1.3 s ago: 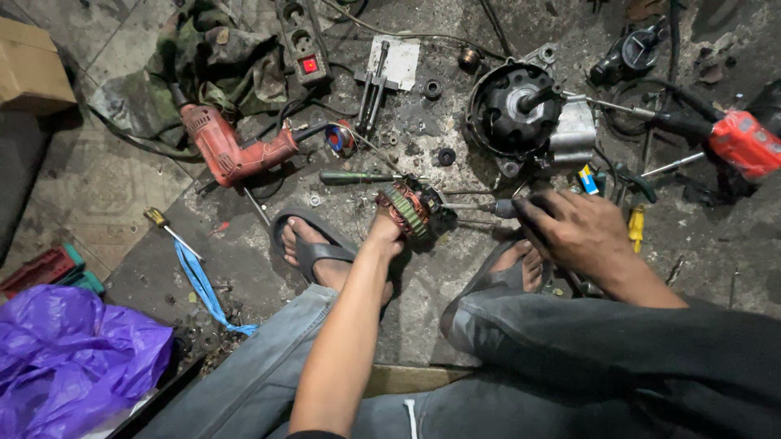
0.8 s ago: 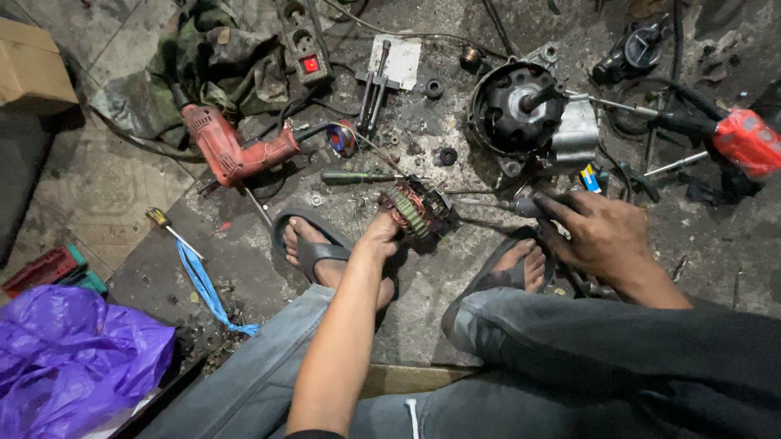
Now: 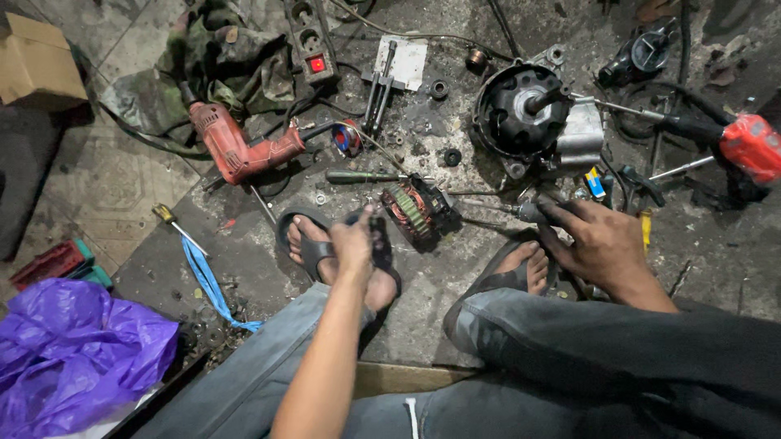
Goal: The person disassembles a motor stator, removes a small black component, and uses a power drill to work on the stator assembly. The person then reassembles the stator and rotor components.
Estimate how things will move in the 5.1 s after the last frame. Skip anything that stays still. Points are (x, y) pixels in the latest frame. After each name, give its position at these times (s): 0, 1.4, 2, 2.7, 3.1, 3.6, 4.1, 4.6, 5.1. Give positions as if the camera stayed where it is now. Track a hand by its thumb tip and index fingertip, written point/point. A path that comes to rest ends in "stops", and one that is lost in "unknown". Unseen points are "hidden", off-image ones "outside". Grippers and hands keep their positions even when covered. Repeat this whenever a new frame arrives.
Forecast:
copper-wound motor stator: (417, 211) (419, 210) (418, 215) (410, 228) (409, 227) (414, 225) (423, 217) (425, 217) (419, 213)
black-handled soldering iron: (531, 212) (528, 211) (531, 211) (532, 214) (528, 211) (522, 212) (518, 215) (509, 211) (508, 206)
left hand: (370, 208)/(372, 219) (419, 190)/(424, 193) (414, 198)/(425, 203) (397, 227)/(406, 234) (383, 229)/(392, 226) (388, 212)/(397, 205) (408, 202)/(418, 210) (407, 204)/(418, 213) (372, 214)/(360, 199)
right hand: (542, 232)/(542, 202) (544, 233)/(544, 203) (543, 233)/(547, 203) (544, 236)/(546, 202) (543, 234)/(546, 204) (538, 234)/(540, 202) (539, 233)/(536, 204) (527, 224)/(521, 200) (526, 223)/(515, 194)

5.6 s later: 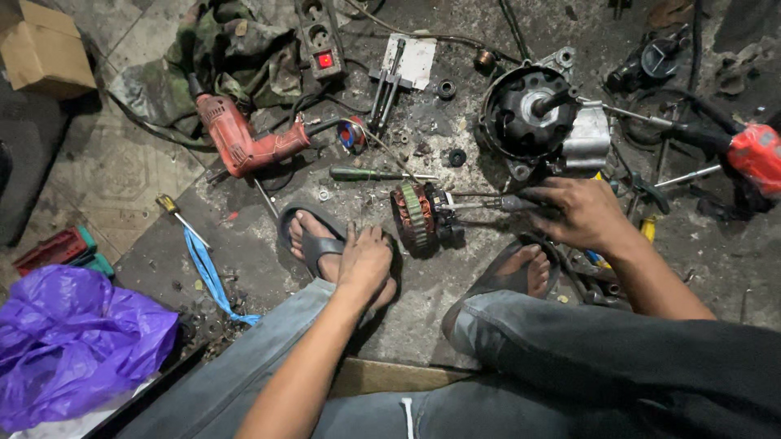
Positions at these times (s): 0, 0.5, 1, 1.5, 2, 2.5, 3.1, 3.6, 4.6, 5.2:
thin silver solder wire: hidden (421, 278) (342, 226) (337, 219) (338, 219) (339, 219) (341, 219) (342, 218) (305, 237) (305, 237)
left hand: (383, 254)/(380, 245) (396, 291)/(388, 285) (432, 264)/(426, 250) (423, 239)/(415, 221) (423, 239)/(415, 222) (424, 240)/(419, 221) (426, 235)/(417, 220) (428, 230)/(421, 218) (418, 209)/(417, 210) (419, 213)/(422, 207)

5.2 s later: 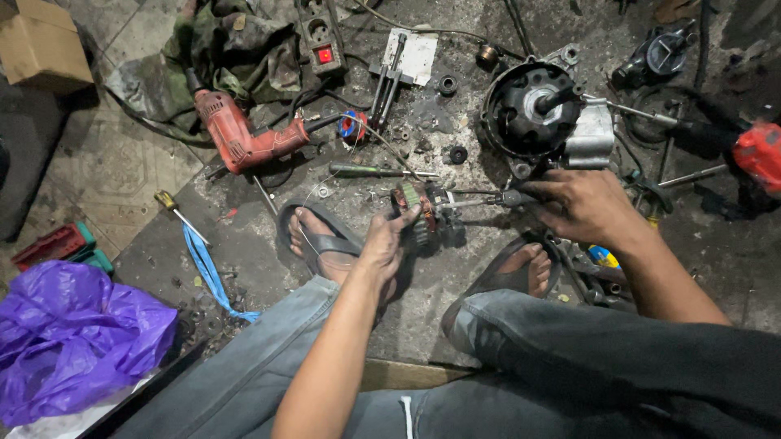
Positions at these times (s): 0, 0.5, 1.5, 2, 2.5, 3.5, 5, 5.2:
right hand: (537, 217)/(524, 184) (535, 217)/(526, 187) (536, 217)/(526, 190) (536, 216)/(526, 188) (540, 217)/(533, 188) (542, 214)/(537, 188) (543, 230)/(531, 200) (546, 224)/(530, 201)

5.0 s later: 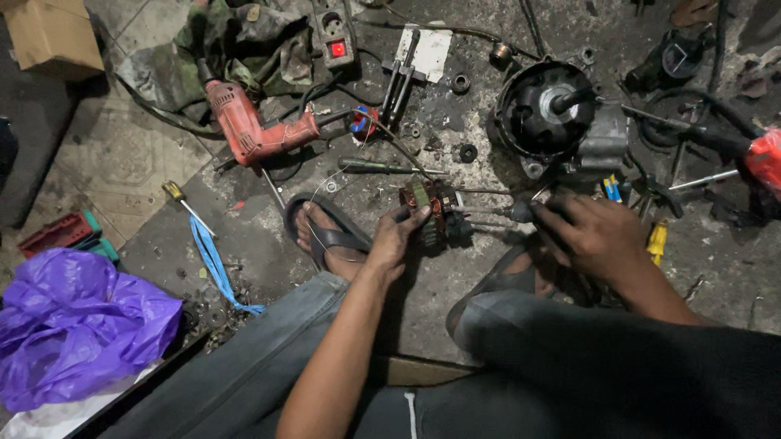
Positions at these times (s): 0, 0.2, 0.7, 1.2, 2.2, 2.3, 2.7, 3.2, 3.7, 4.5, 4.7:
left hand: (425, 208)/(432, 206) (426, 207)/(431, 205) (408, 200)/(427, 204) (433, 202)/(448, 195) (447, 214)/(447, 202) (447, 214)/(447, 201) (439, 205)/(446, 196) (435, 207)/(449, 196) (438, 213)/(447, 195) (439, 197)/(446, 200) (443, 214)/(446, 203)
right hand: (547, 237)/(537, 206) (551, 231)/(535, 207) (551, 233)/(545, 203) (552, 235)/(549, 199) (552, 230)/(551, 199) (551, 231)/(552, 201) (553, 234)/(542, 203) (552, 234)/(538, 203) (550, 232)/(550, 202) (551, 234)/(547, 202) (549, 230)/(542, 202)

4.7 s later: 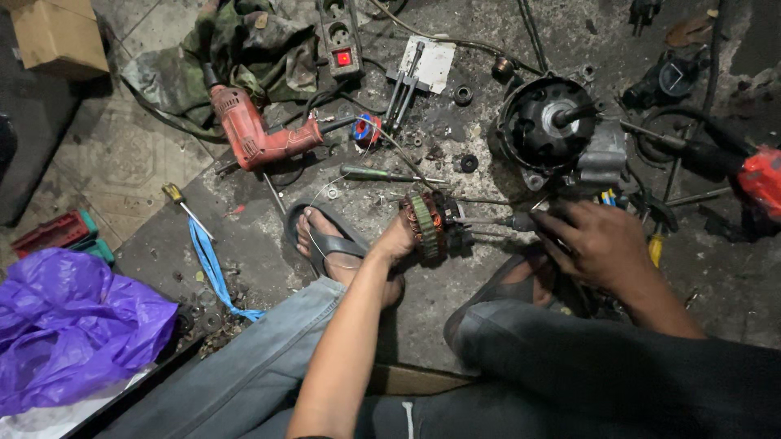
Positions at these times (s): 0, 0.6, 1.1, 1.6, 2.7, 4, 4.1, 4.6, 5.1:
copper-wound motor stator: (431, 224) (430, 223) (428, 225) (428, 221) (432, 224) (430, 225) (430, 225) (414, 234) (414, 234)
left hand: (439, 224)/(443, 214) (434, 214)/(445, 202) (414, 198)/(435, 201) (429, 207)/(437, 200) (439, 224)/(439, 211) (428, 224)/(434, 213) (419, 228)/(428, 213) (366, 211)/(366, 201) (412, 165)/(410, 157)

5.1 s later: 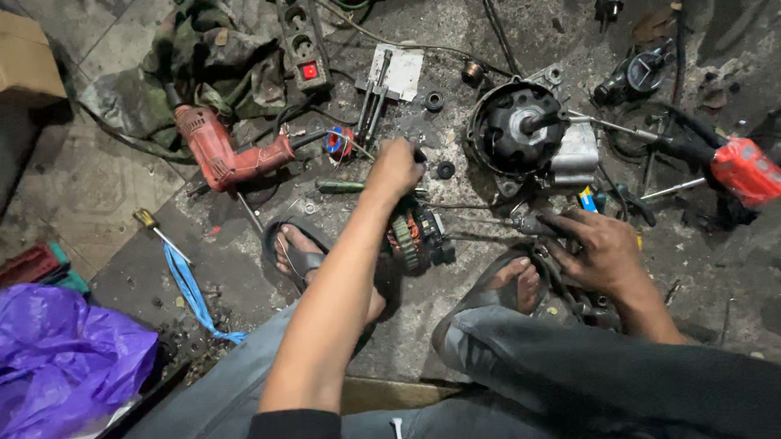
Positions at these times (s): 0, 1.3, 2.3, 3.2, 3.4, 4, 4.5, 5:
copper-wound motor stator: (419, 239) (372, 270) (383, 262) (377, 268) (377, 266) (383, 298) (499, 75) outside
black-handled soldering iron: (530, 226) (465, 276) (472, 261) (460, 270) (449, 276) (535, 316) (764, 125) outside
left hand: (414, 165)/(412, 158) (342, 284)/(337, 278) (367, 270)/(355, 262) (361, 274)/(347, 266) (362, 276)/(352, 267) (390, 339)/(366, 312) (551, 119)/(498, 58) outside
right hand: (549, 246)/(549, 216) (486, 295)/(478, 265) (494, 278)/(487, 248) (481, 294)/(472, 257) (491, 309)/(461, 261) (577, 347)/(570, 309) outside outside

